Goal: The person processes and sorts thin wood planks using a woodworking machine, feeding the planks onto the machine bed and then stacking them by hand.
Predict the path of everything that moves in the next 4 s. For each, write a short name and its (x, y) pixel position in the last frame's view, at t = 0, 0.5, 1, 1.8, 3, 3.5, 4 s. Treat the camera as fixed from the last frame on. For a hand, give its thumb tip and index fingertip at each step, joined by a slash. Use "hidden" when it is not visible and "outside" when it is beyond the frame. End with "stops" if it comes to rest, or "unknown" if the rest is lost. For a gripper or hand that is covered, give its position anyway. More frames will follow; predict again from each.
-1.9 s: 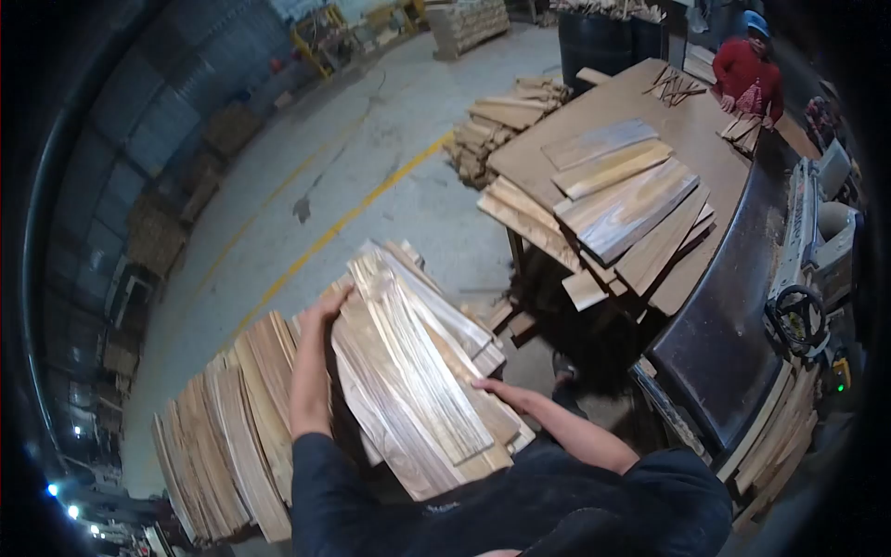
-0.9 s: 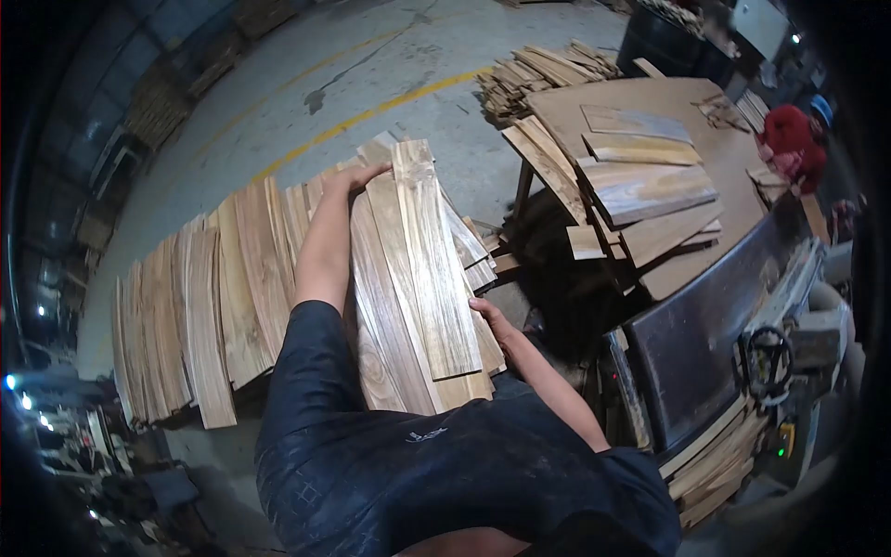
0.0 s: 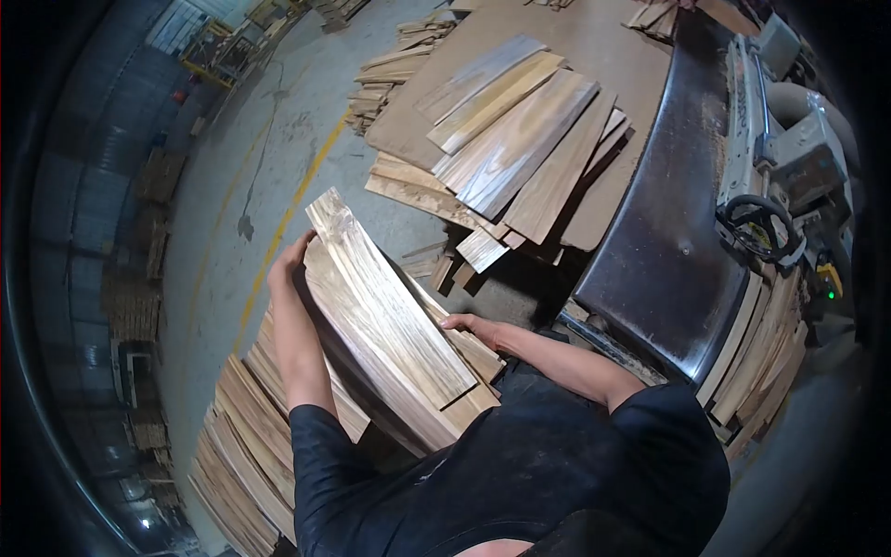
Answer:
stack of thin wood planks: (390, 323) (472, 212) (546, 173) (533, 155) (523, 102) (540, 151) (540, 151)
pale wavy-edged plank: hidden hidden (614, 156) (632, 189) (637, 186) (677, 305) (706, 364)
wide brown plank: hidden hidden hidden (555, 73) (555, 73) (636, 182) (663, 234)
narrow pale plank: (394, 299) (508, 192) (646, 188) (684, 215) (693, 160) stops
left hand: (314, 230)/(311, 243) (479, 58)/(462, 72) (590, 70)/(570, 55) (570, 90)/(560, 60) (536, 118)/(518, 86) (604, 258)/(613, 233) (665, 306)/(660, 288)
right hand: (443, 324)/(431, 341) (542, 262)/(516, 263) (595, 207)/(634, 202) (611, 251)/(634, 257) (625, 253)/(630, 254) (685, 413)/(682, 408) (639, 430)/(645, 428)

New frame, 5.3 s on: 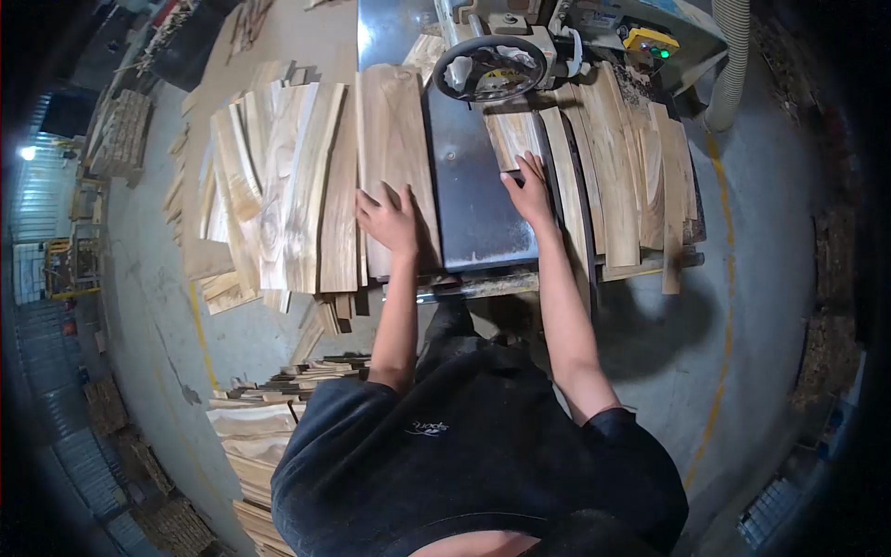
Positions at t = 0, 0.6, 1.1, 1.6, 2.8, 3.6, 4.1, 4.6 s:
wide brown plank: (397, 167) (481, 265) (549, 260) (518, 221) (491, 122) hidden hidden hidden
tapered tan plank: (378, 159) (378, 159) (378, 159) (378, 159) (409, 171) (481, 224) (493, 198) (495, 186)
left hand: (408, 189)/(381, 184) (476, 310)/(442, 292) (540, 317)/(539, 294) (510, 249)/(489, 236) (433, 208)/(391, 196) (509, 329)/(496, 302) (530, 282)/(507, 253) (527, 260)/(503, 231)
right hand: (503, 178)/(518, 157) (516, 332)/(518, 310) (535, 344)/(555, 308) (529, 300)/(525, 297) (517, 160)/(504, 173) (508, 373)/(514, 326) (531, 306)/(536, 285) (531, 288)/(535, 270)

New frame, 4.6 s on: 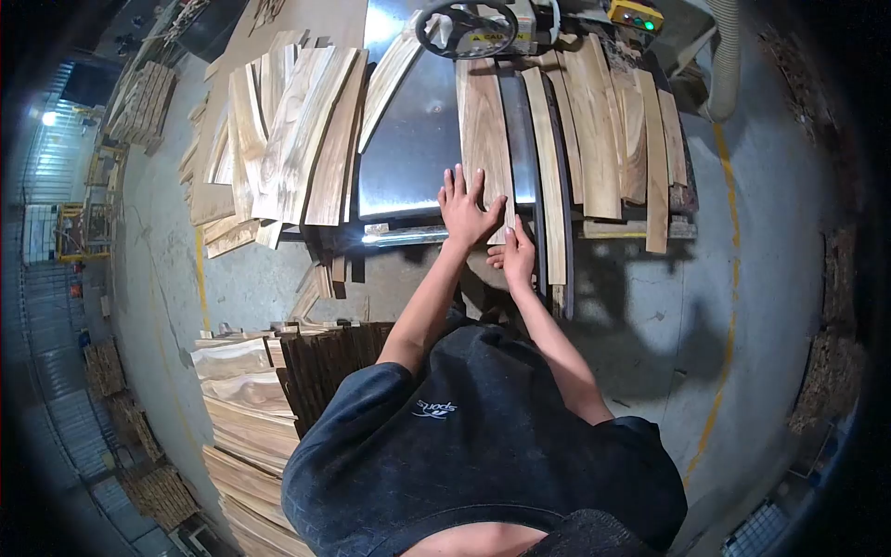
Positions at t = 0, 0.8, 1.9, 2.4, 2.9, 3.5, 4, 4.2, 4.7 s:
tapered tan plank: (484, 146) (471, 96) hidden hidden hidden hidden hidden hidden hidden
narrow pale plank: (388, 79) (388, 79) (392, 38) (419, 75) (458, 149) (512, 161) (508, 117) (508, 108) (505, 97)
left hand: (502, 199)/(479, 170) (480, 114)/(469, 98) (408, 64)/(391, 53) (433, 116)/(419, 97) (480, 210)/(464, 192) (524, 208)/(516, 188) (517, 123)/(509, 109) (504, 103)/(499, 92) (423, 100)/(414, 87)
right hand: (507, 230)/(513, 216) (504, 154)/(511, 146) (487, 116)/(494, 119) (488, 149)/(488, 148) (484, 239)/(488, 225) (518, 256)/(504, 258) (510, 170)/(503, 180) (509, 153)/(496, 166) (498, 109)/(490, 116)

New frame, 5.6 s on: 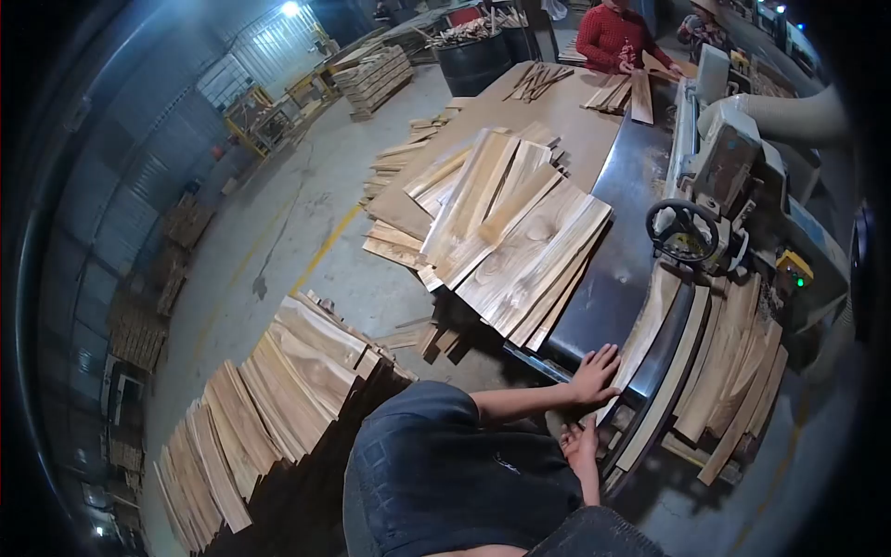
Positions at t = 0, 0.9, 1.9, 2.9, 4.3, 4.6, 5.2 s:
wide brown plank: (642, 97) (642, 97) (622, 313) (677, 246) hidden hidden hidden
tapered tan plank: hidden hidden (641, 153) (641, 153) (657, 350) (659, 317) (657, 287)
narrow plank with curved edge: (640, 338) (670, 311) hidden hidden hidden hidden hidden
yellowish plank with white edge: hidden hidden hidden (563, 269) (563, 269) (563, 269) (564, 245)
left hand: (619, 390)/(618, 354) (673, 312)/(673, 297) (572, 422)/(598, 380) (627, 240)/(630, 224) (639, 360)/(634, 337) (654, 314)/(650, 299) (567, 287)/(554, 255)
right hand: (592, 413)/(582, 417) (651, 357)/(638, 364) (609, 384)/(621, 370) (627, 356)/(651, 346) (600, 410)/(618, 397) (601, 388)/(629, 378) (630, 316)/(662, 324)

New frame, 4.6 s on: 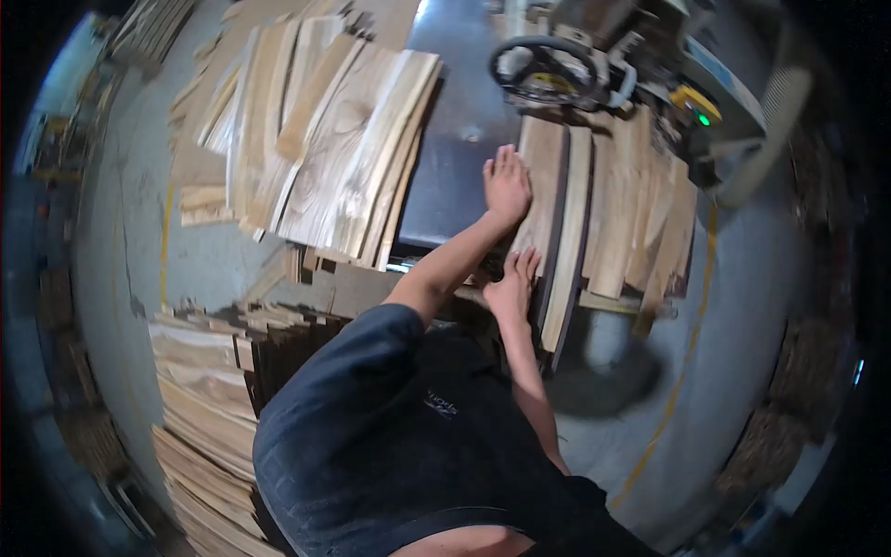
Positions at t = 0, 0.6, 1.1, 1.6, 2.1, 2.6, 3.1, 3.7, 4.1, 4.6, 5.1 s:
tapered tan plank: (536, 188) (524, 145) (538, 135) hidden hidden hidden hidden hidden hidden hidden hidden
yellowish plank with white edge: (383, 156) (383, 125) (425, 186) (493, 247) (533, 219) (537, 172) (544, 145) hidden hidden hidden hidden
light brown grained plank: hidden hidden (384, 162) (384, 162) (384, 162) (384, 162) (384, 151) (440, 212) (452, 226) (477, 237) (531, 198)
left hand: (525, 171)/(515, 154) (404, 173)/(374, 141) (408, 181)/(413, 166) (490, 258)/(472, 230) (537, 226)/(520, 196) (515, 149)/(510, 134) (405, 213)/(370, 182) (425, 259)/(414, 225) (446, 275)/(447, 246) (458, 285)/(456, 263) (517, 223)/(505, 198)
right hand: (488, 275)/(518, 253) (496, 183)/(539, 180) (498, 203)/(514, 183) (481, 331)/(479, 316) (514, 299)/(490, 303) (535, 215)/(517, 223) (542, 162)/(527, 169) (478, 292)/(475, 272) (502, 347)/(501, 320) (481, 341)/(478, 329) (524, 278)/(505, 286)

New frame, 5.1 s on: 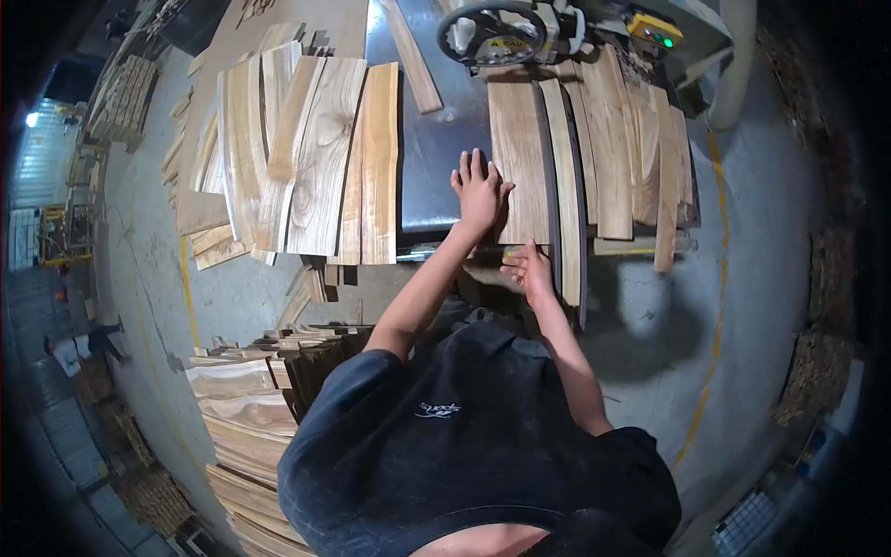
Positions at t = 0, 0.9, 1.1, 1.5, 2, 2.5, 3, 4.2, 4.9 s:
light brown grained plank: (519, 160) (518, 136) (515, 127) (510, 105) hidden hidden hidden hidden hidden
narrow brown wood strip: (411, 53) (403, 64) (412, 97) (433, 118) (444, 149) (453, 168) (455, 176) (463, 174) (462, 182)
long pale wood strip: (564, 188) (564, 188) (564, 188) (564, 188) (563, 177) (553, 187) (478, 168) (475, 175) (474, 184)
left hand: (511, 186)/(493, 165) (436, 149)/(415, 119) (445, 186)/(404, 149) (440, 216)/(421, 173) (455, 245)/(434, 203) (463, 248)/(450, 220) (468, 253)/(458, 225) (475, 262)/(465, 230) (474, 262)/(465, 236)
right hand: (531, 239)/(515, 251) (532, 183)/(520, 200) (528, 160)/(518, 175) (517, 129)/(509, 138) (555, 244)/(580, 234) (563, 252)/(565, 241) (475, 218)/(487, 201) (474, 235)/(479, 226) (476, 246)/(481, 238)

